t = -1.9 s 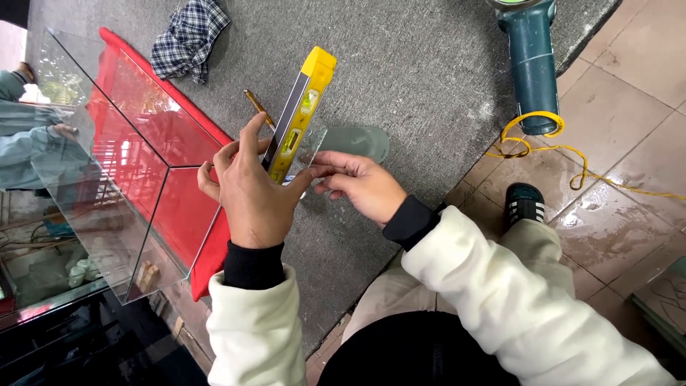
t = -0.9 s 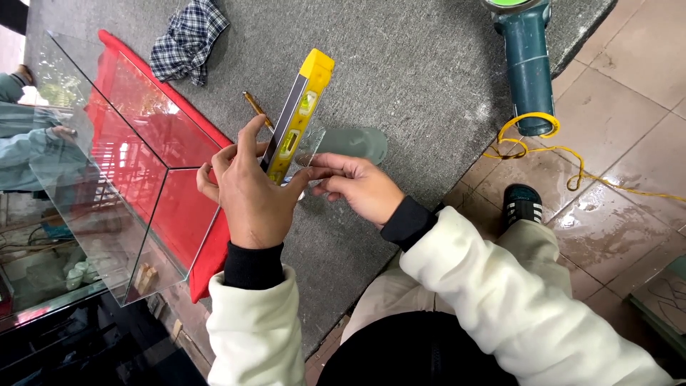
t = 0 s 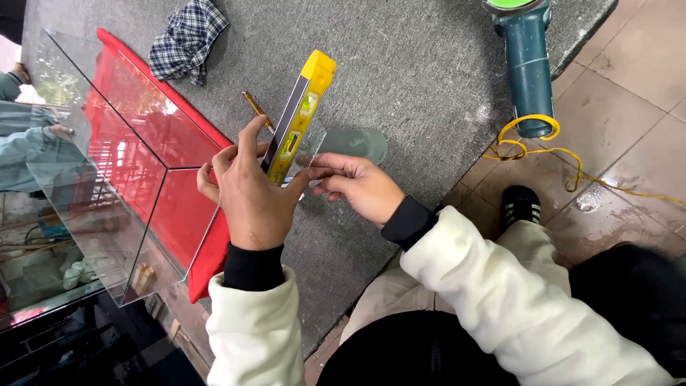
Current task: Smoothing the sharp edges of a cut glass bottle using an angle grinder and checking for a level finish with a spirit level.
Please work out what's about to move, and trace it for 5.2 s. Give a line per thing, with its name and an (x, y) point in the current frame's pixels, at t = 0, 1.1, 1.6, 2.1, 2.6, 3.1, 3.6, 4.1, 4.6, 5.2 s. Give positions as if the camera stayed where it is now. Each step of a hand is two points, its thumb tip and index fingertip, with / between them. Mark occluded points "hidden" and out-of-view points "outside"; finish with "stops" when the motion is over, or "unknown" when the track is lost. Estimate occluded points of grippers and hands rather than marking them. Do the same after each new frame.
yellow spirit level: (298, 123) (291, 126) (291, 125) (290, 123) (284, 123) (234, 143) (280, 128) (290, 131) (293, 131) (288, 126)
left hand: (313, 174)/(266, 123) (292, 185)/(242, 136) (291, 173)/(261, 145) (285, 165)/(263, 148) (272, 155)/(263, 147) (204, 149)/(206, 145) (344, 235)/(334, 209) (376, 257)/(338, 220) (374, 257)/(337, 220) (370, 257)/(333, 220)
right hand: (323, 183)/(303, 162) (341, 173)/(319, 155) (370, 160)/(350, 145) (362, 107)/(340, 95) (292, 90)/(270, 74) (268, 149)/(251, 121) (298, 146)/(295, 124) (307, 146)/(304, 126) (309, 148)/(307, 125) (310, 141)/(312, 112)

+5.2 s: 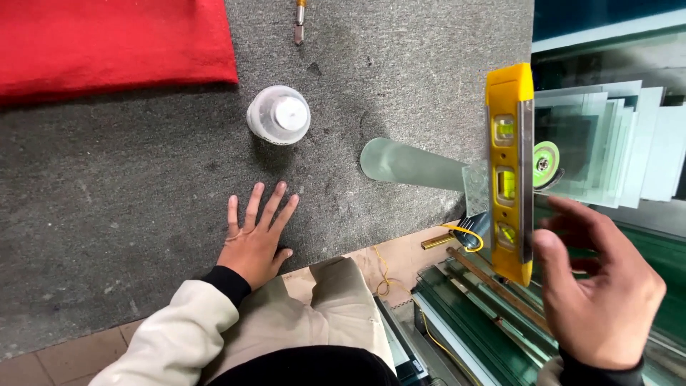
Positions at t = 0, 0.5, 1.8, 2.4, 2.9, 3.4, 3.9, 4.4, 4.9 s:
left hand: (289, 251)/(295, 198) (290, 248)/(294, 196) (446, 233)/(410, 160) (510, 209)/(479, 161) (499, 194)/(482, 161) (497, 192)/(485, 163) (495, 188)/(483, 159) stops
right hand: (543, 228)/(551, 201) (611, 238)/(571, 231) (495, 255)/(480, 251) (538, 229)/(544, 200) (550, 223)/(564, 195) (526, 218)/(556, 183) (537, 212)/(556, 184) (538, 216)/(564, 192) (539, 215)/(564, 193)

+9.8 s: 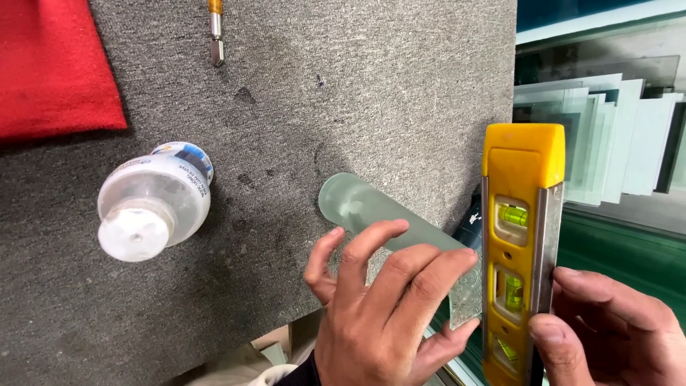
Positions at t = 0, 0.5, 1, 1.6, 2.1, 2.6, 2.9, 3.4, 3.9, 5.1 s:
yellow spirit level: (519, 278) (514, 276) (515, 275) (508, 273) (461, 208) (385, 193) stops
small clear glass square: (468, 291) (467, 291) (467, 291) (469, 291) (250, 289) (242, 266) stops
frosted cut glass bottle: (390, 218) (390, 218) (390, 218) (390, 218) (390, 218) (390, 218) (460, 231) outside outside (350, 246)
angle grinder with green disc: (472, 219) (472, 219) (472, 219) (472, 219) (472, 219) (472, 219) (472, 219) hidden hidden (490, 220)
left hand: (476, 300)/(466, 255) (476, 302)/(462, 255) (475, 301)/(462, 255) (481, 312)/(463, 256) (258, 318)/(224, 282) (394, 302)/(377, 221) (510, 297)/(491, 229) unknown
right hand: (542, 317)/(572, 282) (541, 311)/(567, 275) (542, 313)/(570, 277) (515, 323)/(563, 275) (470, 218)/(484, 192) (489, 259)/(460, 221) (581, 255)/(556, 219) unknown

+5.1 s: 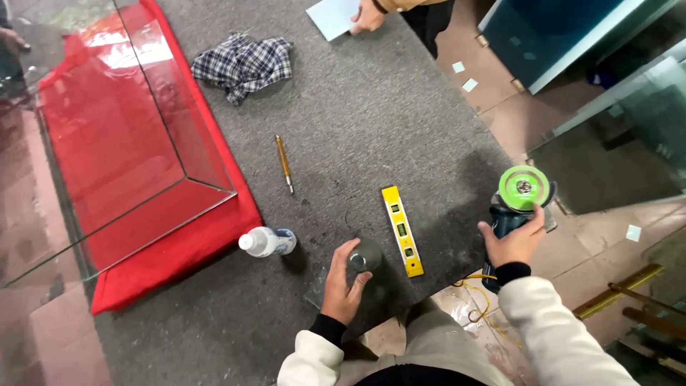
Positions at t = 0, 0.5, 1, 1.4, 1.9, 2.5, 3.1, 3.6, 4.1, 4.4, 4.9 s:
angle grinder with green disc: (511, 222) (509, 223) (528, 294) (491, 332) (486, 325) (472, 325) (434, 281) (445, 286) (441, 287) (425, 284) (582, 335)
left hand: (369, 270)/(356, 243) (460, 292)/(447, 274) (520, 372)/(508, 343) outside/(458, 384) outside/(458, 372) (371, 278)/(350, 240) (362, 270)/(359, 244) (363, 270)/(359, 244) (362, 270)/(360, 244) stops
right hand: (485, 222)/(532, 208) (485, 236)/(499, 237) (560, 304)/(523, 288) (529, 336)/(476, 309) (533, 331)/(471, 299) (449, 360)/(492, 329) (441, 327)/(461, 274) (451, 330)/(469, 278) (447, 333)/(464, 282) (434, 326)/(451, 276) (540, 356)/(576, 334)

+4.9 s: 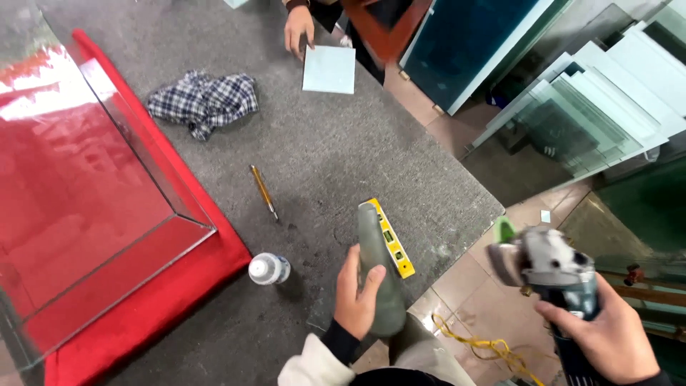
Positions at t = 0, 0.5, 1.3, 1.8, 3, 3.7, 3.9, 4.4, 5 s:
frosted cut glass bottle: (378, 270) (418, 311) (394, 290) (385, 292) stops
angle grinder with green disc: (561, 284) (599, 309) (503, 315) (460, 306) (451, 308) (454, 304) (452, 311) (455, 313) (452, 301)
left hand: (379, 267)/(368, 246) (417, 297)/(427, 274) (397, 293)/(395, 271) (391, 296)/(389, 271) stops
right hand: (540, 306)/(558, 283) (574, 311)/(564, 314) (508, 356)/(533, 313) (482, 342)/(490, 298) (476, 343)/(479, 298) (477, 339)/(482, 295) (473, 346)/(479, 302) (477, 347)/(481, 301) (478, 336)/(481, 293)

